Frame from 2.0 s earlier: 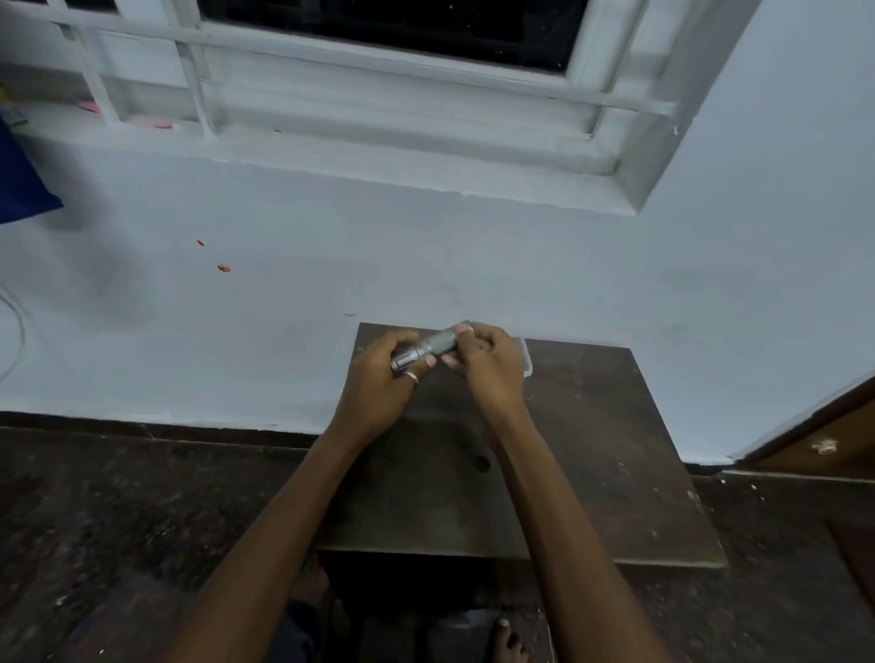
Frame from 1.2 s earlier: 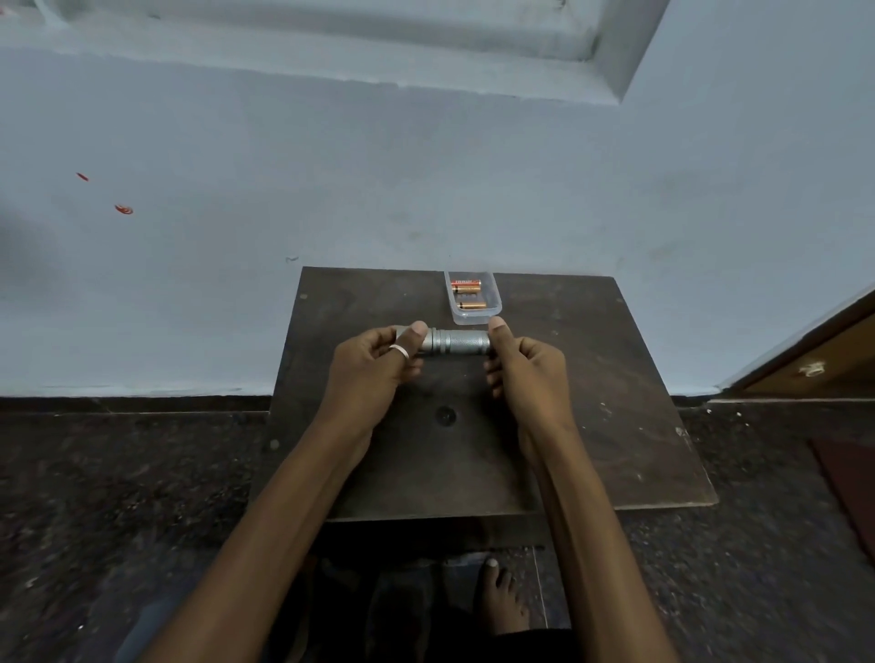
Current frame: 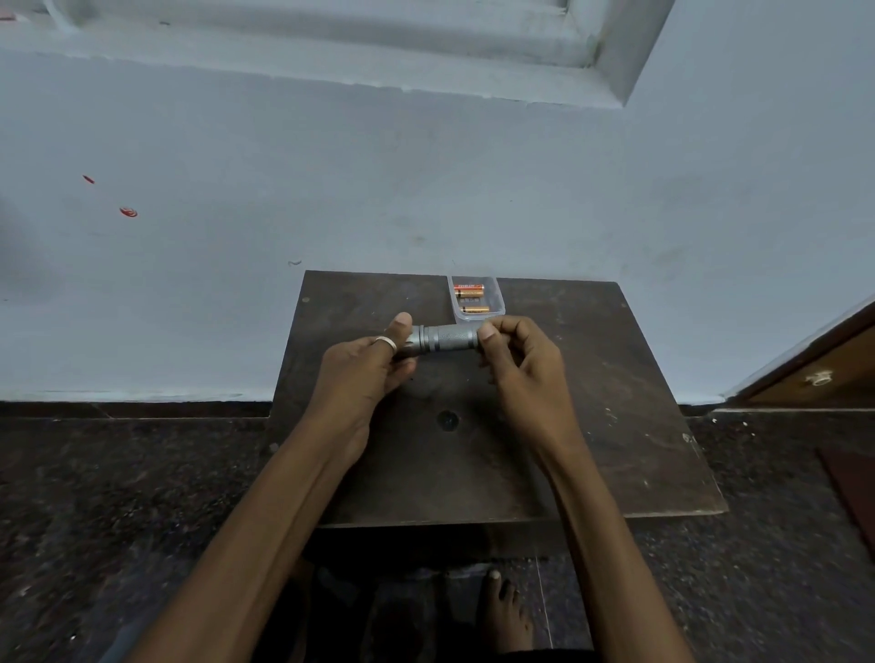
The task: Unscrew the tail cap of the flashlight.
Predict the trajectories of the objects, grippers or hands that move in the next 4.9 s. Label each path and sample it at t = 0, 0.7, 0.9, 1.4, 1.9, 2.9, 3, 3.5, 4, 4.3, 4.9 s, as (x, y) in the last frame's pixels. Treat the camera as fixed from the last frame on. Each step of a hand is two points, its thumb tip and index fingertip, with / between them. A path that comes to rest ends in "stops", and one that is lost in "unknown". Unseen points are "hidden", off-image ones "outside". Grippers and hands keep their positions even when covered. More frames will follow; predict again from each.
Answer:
right hand: (487, 326)/(479, 328) (497, 331)/(487, 340) (494, 347)/(486, 324) (489, 346)/(485, 323) (494, 339)/(486, 326) (496, 325)/(485, 346) (492, 336)/(482, 326) (495, 328)/(486, 339) (496, 325)/(486, 349) (493, 329)/(482, 330) (490, 324)/(480, 341)

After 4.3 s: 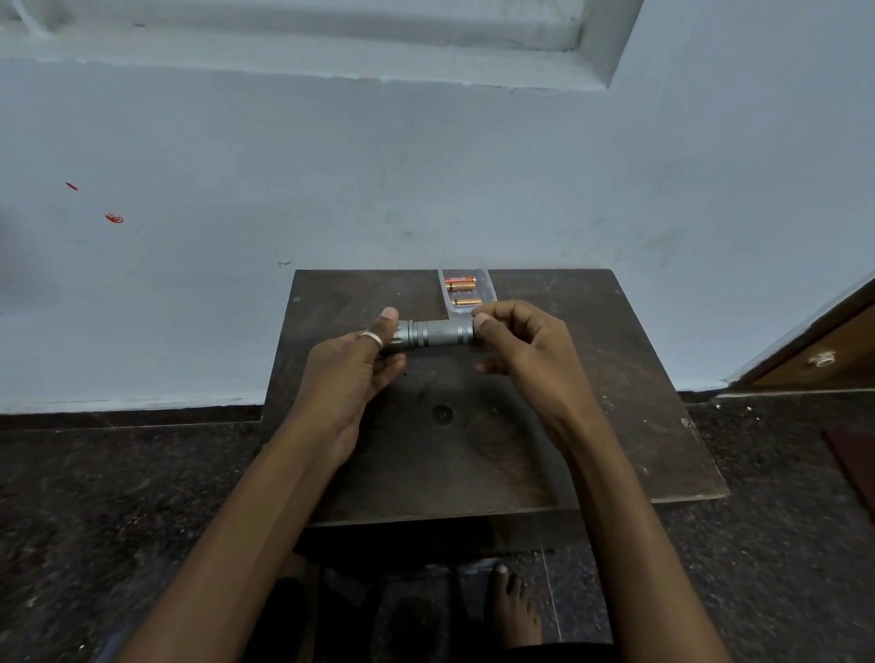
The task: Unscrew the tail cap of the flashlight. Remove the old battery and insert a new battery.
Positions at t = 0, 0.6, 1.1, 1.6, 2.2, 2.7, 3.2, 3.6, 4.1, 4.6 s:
silver flashlight body: (431, 332) (431, 333) (428, 332) (425, 330) (417, 325) (418, 322) (415, 299) (440, 319) (394, 326) (388, 330)
flashlight tail cap: (477, 329) (478, 331) (478, 330) (486, 325) (498, 353) (494, 360) stops
black battery holder: hidden hidden hidden (471, 325) (463, 321) (465, 324) (467, 327) (500, 293) (494, 290) (496, 299)
left hand: (391, 310)/(401, 329) (392, 311)/(400, 329) (387, 310)/(397, 327) (385, 309)/(394, 325) (382, 308)/(393, 327) (379, 303)/(389, 319) (398, 283)/(378, 254) (430, 338)/(426, 299) (412, 353)/(395, 331) (406, 375)/(361, 348)
right hand: (483, 320)/(472, 321) (480, 314)/(471, 333) (477, 348)/(469, 316) (485, 336)/(479, 310) (494, 360)/(495, 348) (506, 288)/(493, 306) (467, 317)/(455, 313) (495, 301)/(486, 289) (511, 283)/(508, 269) (512, 287)/(511, 278)

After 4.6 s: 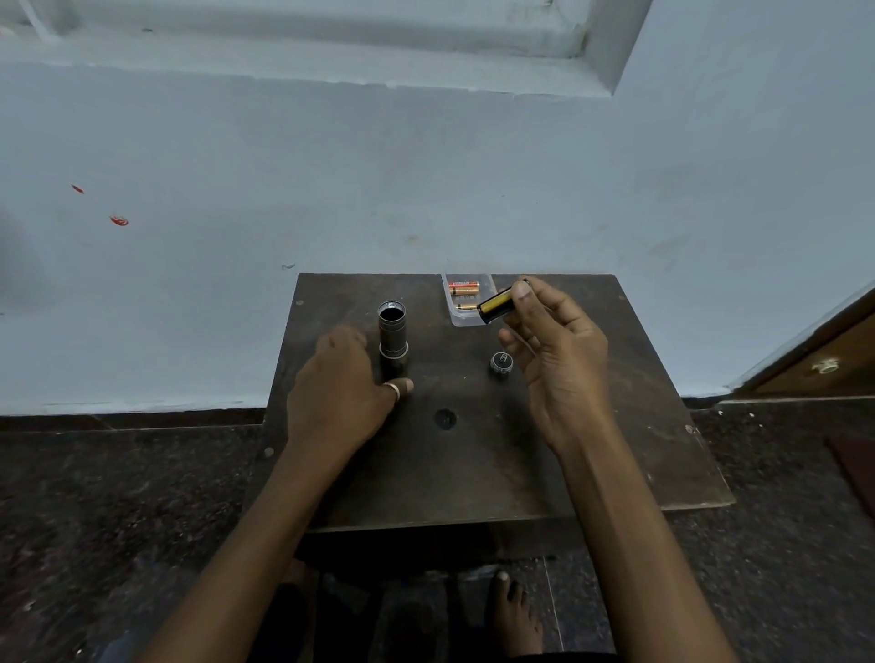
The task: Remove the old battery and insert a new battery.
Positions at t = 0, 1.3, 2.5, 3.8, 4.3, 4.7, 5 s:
black battery holder: (500, 303) (469, 336) (460, 342) stops
yellow and silver battery: (498, 302) (471, 338) (462, 347) (477, 325) (529, 354) (511, 360) (511, 360)
left hand: (409, 379)/(364, 352) (459, 335)/(474, 331) (452, 347)/(465, 341) (457, 340)/(469, 346) (456, 344)/(468, 351) (447, 348)/(468, 349) (445, 346)/(471, 343)
right hand: (516, 292)/(515, 283) (456, 368)/(476, 318) (456, 363)/(467, 328) (501, 306)/(485, 312) (533, 352)/(539, 363) (519, 317)/(515, 341) (454, 367)/(466, 318)

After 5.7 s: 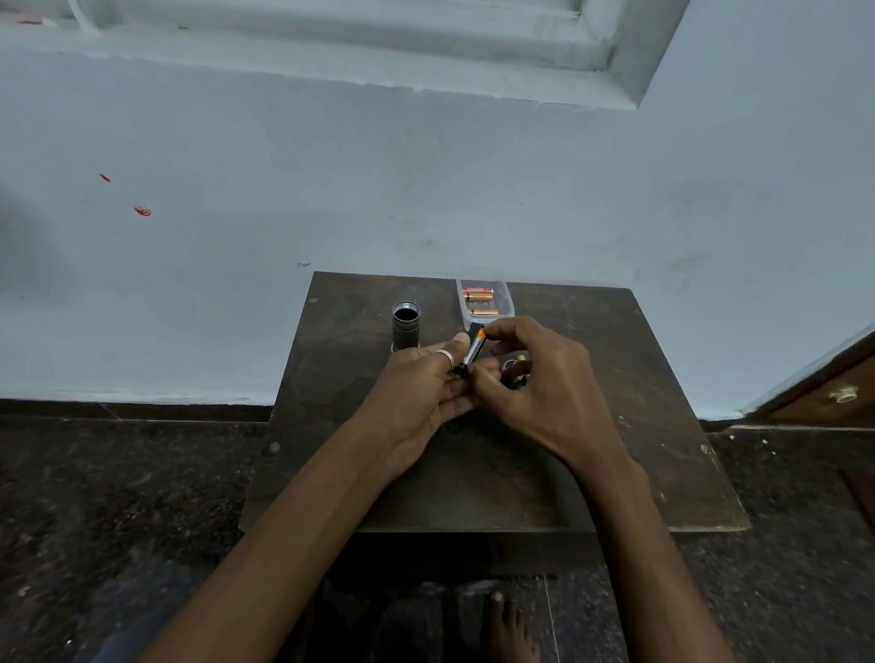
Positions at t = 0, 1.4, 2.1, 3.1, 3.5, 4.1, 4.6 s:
orange and silver battery: (474, 347) (483, 347) (564, 362) (531, 363) stops
left hand: (466, 337)/(488, 347) (465, 342)/(489, 354) (467, 343)/(496, 363) (476, 333)/(499, 342) (464, 336)/(494, 345) (467, 339)/(493, 346) (466, 348)/(490, 353)
right hand: (476, 364)/(483, 330) (472, 353)/(492, 337) (551, 358)/(574, 331) (476, 372)/(486, 314) (467, 370)/(492, 321) (482, 360)/(491, 321) (469, 375)/(486, 330)

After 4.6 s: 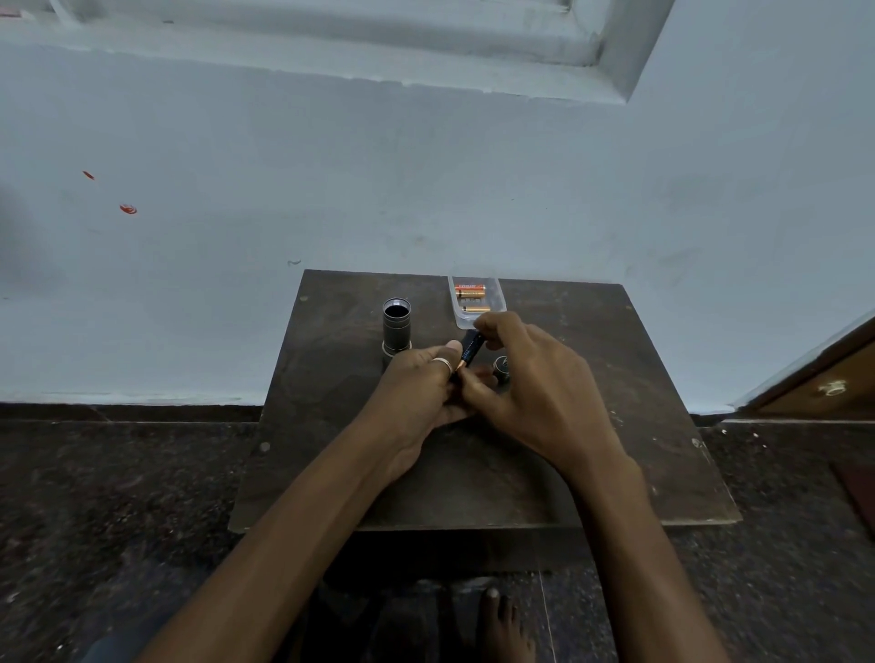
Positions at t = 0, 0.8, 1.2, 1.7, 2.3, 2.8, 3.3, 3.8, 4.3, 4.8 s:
black and copper battery: (469, 351) (463, 350) (494, 331) (558, 347) (521, 357) stops
orange-gold battery: (476, 309) (476, 309) (476, 309) (476, 309) (476, 309) (483, 295) (491, 280) (481, 328) (465, 344) (469, 340)
left hand: (458, 344)/(481, 350) (456, 334)/(483, 348) (466, 340)/(496, 359) (463, 341)/(491, 362) (458, 344)/(487, 364) (458, 345)/(486, 362) (457, 344)/(489, 363) (458, 348)/(488, 351) (454, 341)/(482, 349) (472, 348)/(489, 356)
right hand: (460, 371)/(476, 326) (471, 354)/(462, 334) (515, 304)/(496, 321) (558, 341)/(567, 349) (547, 330)/(547, 326) (475, 294)/(466, 300) (500, 291)/(483, 276) (485, 331)/(488, 317) (465, 363)/(470, 334) (467, 369)/(482, 307)

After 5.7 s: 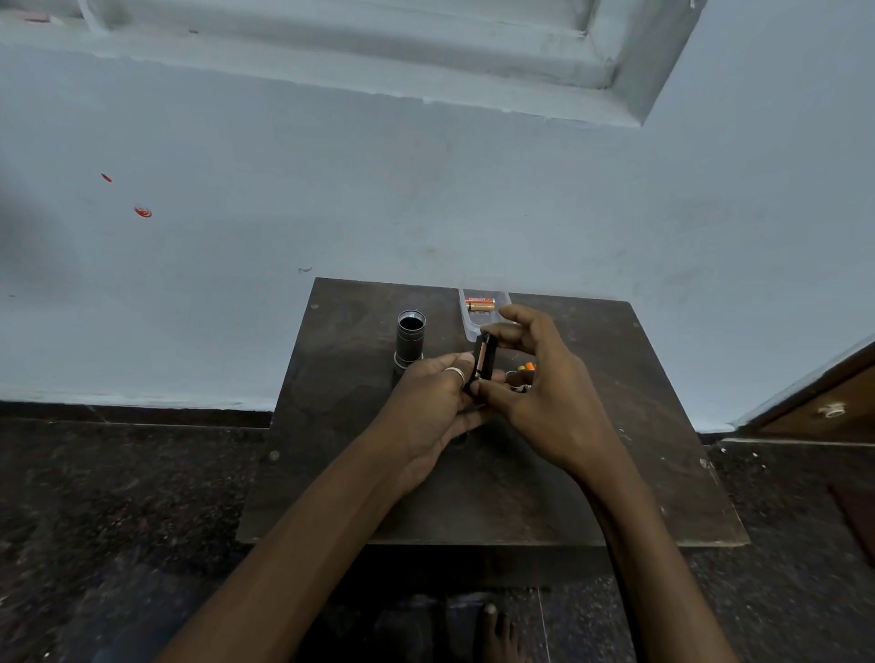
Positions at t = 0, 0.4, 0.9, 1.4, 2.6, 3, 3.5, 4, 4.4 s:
orange-gold battery: (481, 306) (481, 306) (487, 290) (493, 274) (490, 359) (483, 355) (481, 353) (480, 358) (479, 362)
left hand: (469, 358)/(497, 359) (471, 364)/(496, 365) (469, 364)/(488, 365) (470, 365)/(490, 366) (482, 356)/(501, 361) (490, 369)/(497, 367) (489, 365)/(502, 360) (473, 363)/(502, 367) (470, 366)/(486, 367)
right hand: (479, 388)/(496, 306) (480, 376)/(488, 323) (480, 301)/(477, 297) (500, 278)/(483, 260) (481, 385)/(499, 316) (480, 392)/(499, 316) (480, 389)/(501, 310) (484, 368)/(494, 317) (482, 286)/(468, 281)

